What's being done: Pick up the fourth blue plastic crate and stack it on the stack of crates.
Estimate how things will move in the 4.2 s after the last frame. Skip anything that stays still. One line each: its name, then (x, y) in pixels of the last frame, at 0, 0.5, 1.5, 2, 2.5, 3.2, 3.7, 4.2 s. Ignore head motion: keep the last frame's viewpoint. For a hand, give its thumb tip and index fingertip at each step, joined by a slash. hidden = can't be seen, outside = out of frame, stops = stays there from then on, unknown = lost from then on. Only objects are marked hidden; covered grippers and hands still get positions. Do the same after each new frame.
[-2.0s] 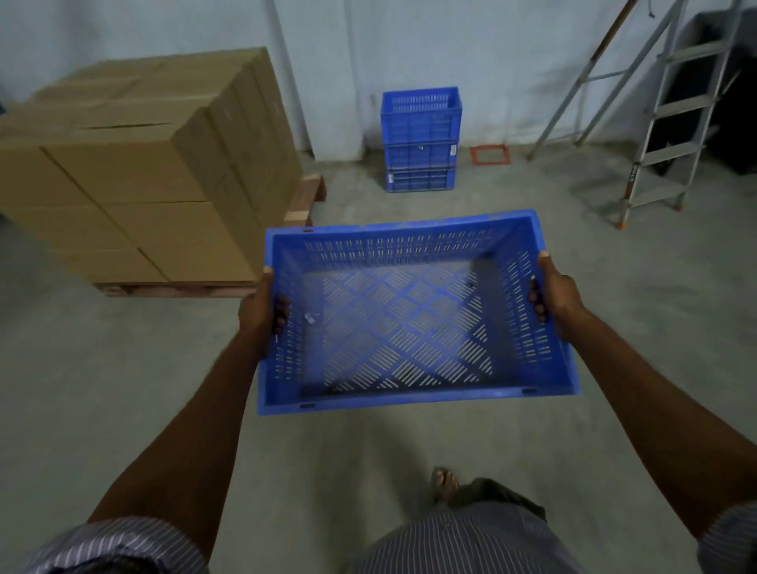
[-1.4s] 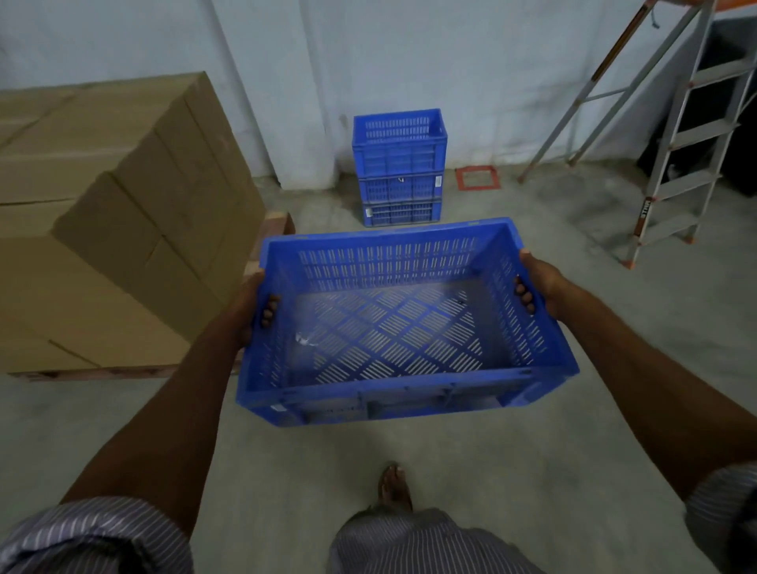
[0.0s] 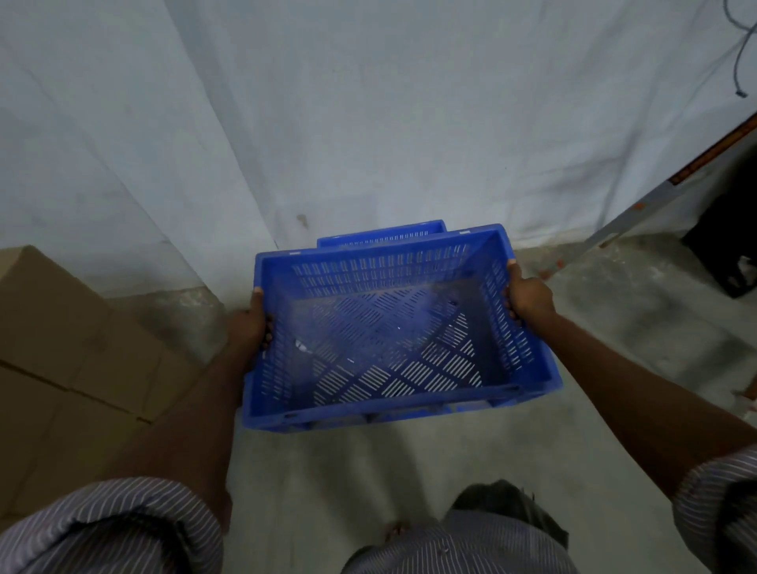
blue plastic crate with lattice bottom: (396, 328) (392, 253) (385, 237) (384, 246) (384, 250) (384, 251) (385, 237) (381, 238)
left hand: (260, 286)/(274, 323) (298, 203)/(306, 229) (309, 203)/(318, 218) (306, 212)/(314, 227) (309, 218)/(317, 232) (312, 218)/(314, 235) (314, 241)/(308, 240) (363, 280)/(357, 277)
right hand: (512, 254)/(512, 274) (467, 186)/(464, 212) (445, 176)/(450, 203) (445, 177)/(455, 204) (448, 189)/(456, 207) (452, 194)/(457, 224) (460, 220)/(458, 216) (454, 257)/(451, 255)

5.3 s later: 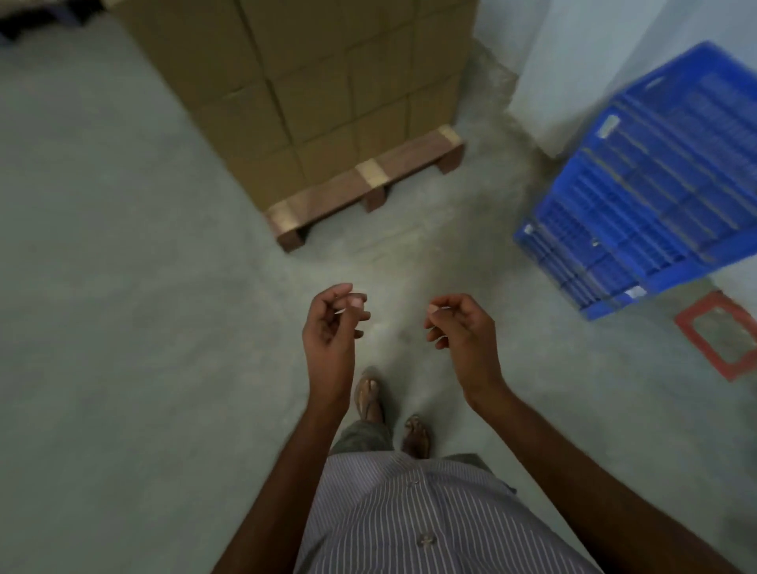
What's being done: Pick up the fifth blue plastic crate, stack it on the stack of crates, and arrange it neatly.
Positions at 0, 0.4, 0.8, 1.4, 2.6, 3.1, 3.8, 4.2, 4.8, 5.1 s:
left hand: (347, 309)/(342, 297) (153, 488)/(139, 472) outside outside outside outside outside outside outside outside
right hand: (426, 316)/(425, 313) (239, 437)/(240, 435) outside outside outside outside outside outside outside outside

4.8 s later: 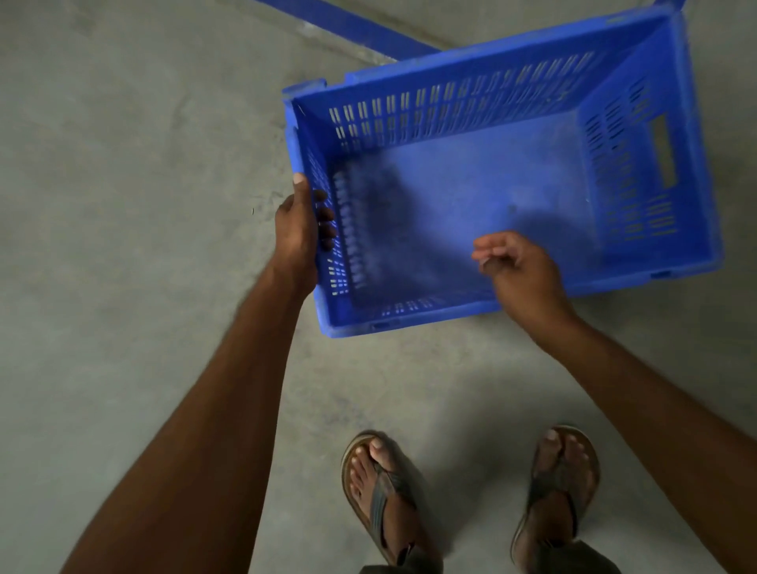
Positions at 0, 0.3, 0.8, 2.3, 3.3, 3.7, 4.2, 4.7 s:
blue plastic crate with solid bottom and chipped corner: (491, 183) (486, 182) (455, 203) outside hidden hidden hidden hidden
right hand: (490, 256)/(483, 244) (595, 197)/(592, 175) (694, 119)/(678, 144) unknown

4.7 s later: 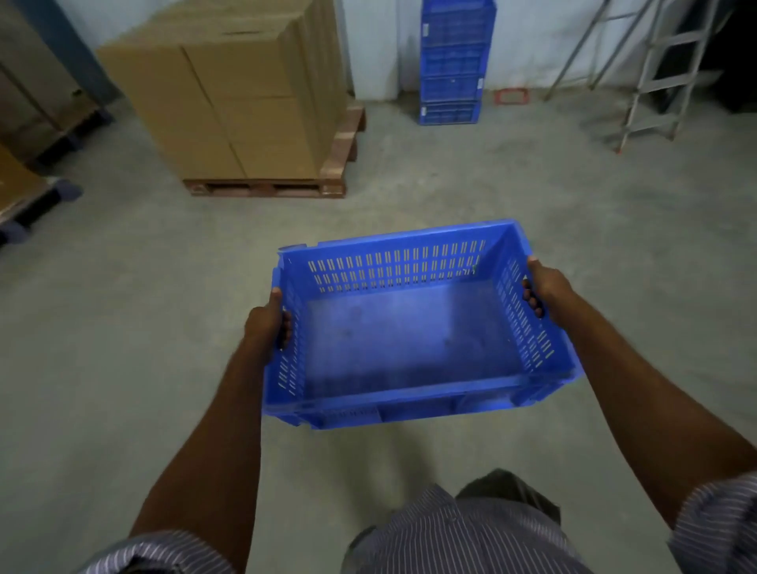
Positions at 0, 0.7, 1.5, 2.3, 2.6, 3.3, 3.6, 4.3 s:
blue plastic crate with solid bottom and chipped corner: (414, 325) (453, 147) (446, 65) (455, 7) outside outside outside outside
left hand: (281, 288)/(290, 320) (362, 113)/(368, 138) (389, 32)/(390, 44) outside outside outside outside outside
right hand: (530, 257)/(524, 288) (550, 107)/(534, 139) (515, 31)/(508, 42) outside outside outside outside outside

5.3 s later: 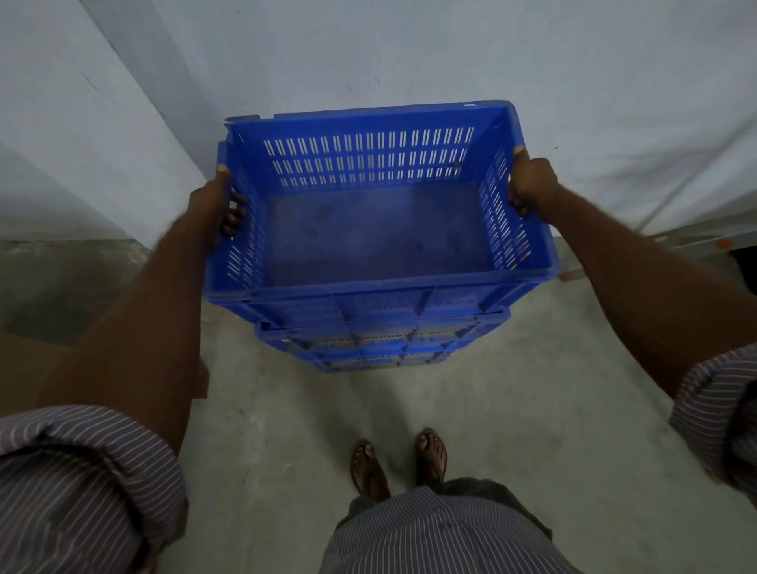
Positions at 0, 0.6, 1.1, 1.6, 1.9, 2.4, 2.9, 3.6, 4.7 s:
left hand: (225, 165)/(244, 203) (220, 177)/(239, 215) (219, 171)/(237, 213) (223, 172)/(239, 209) (225, 177)/(241, 212) (227, 210)/(231, 223) (225, 253)/(202, 227) (230, 250)/(222, 225) (242, 244)/(214, 213)
right hand: (517, 147)/(512, 187) (514, 149)/(510, 187) (517, 152)/(519, 177) (518, 156)/(524, 182) (523, 151)/(528, 170) (498, 208)/(537, 186) (489, 254)/(534, 206) (519, 235)/(536, 184) (477, 226)/(485, 176)

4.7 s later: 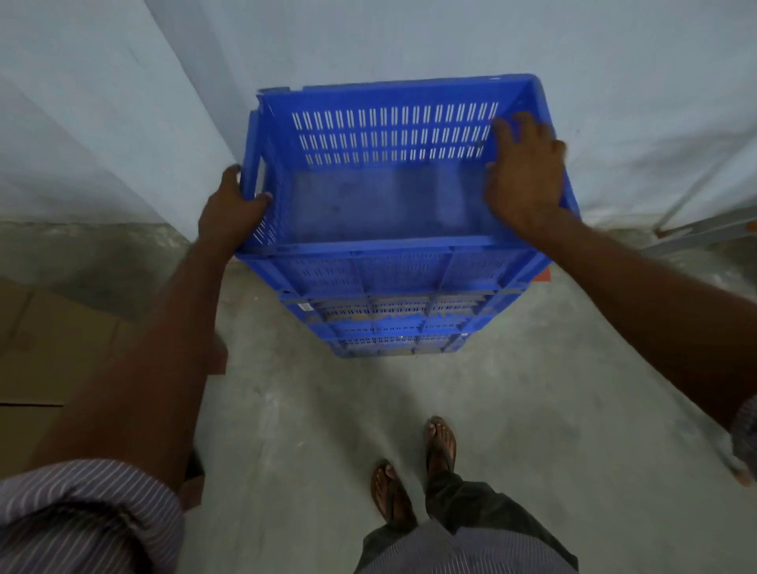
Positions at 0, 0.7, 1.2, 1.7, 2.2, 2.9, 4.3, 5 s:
blue plastic crate with solid bottom and chipped corner: (400, 189) (407, 185) (395, 195) (398, 220) stops
left hand: (267, 193)/(243, 165) (262, 192)/(265, 150) (313, 232)/(302, 222) (343, 299)/(343, 289) (346, 293)/(343, 292) (370, 321)/(369, 312) (374, 334)/(364, 337) (364, 302)/(351, 296)
right hand: (493, 178)/(502, 129) (396, 251)/(368, 201) (424, 237)/(429, 228) (434, 293)/(424, 279) (433, 290)/(433, 283) (438, 318)/(433, 311) (423, 327)/(428, 328) (435, 307)/(446, 301)

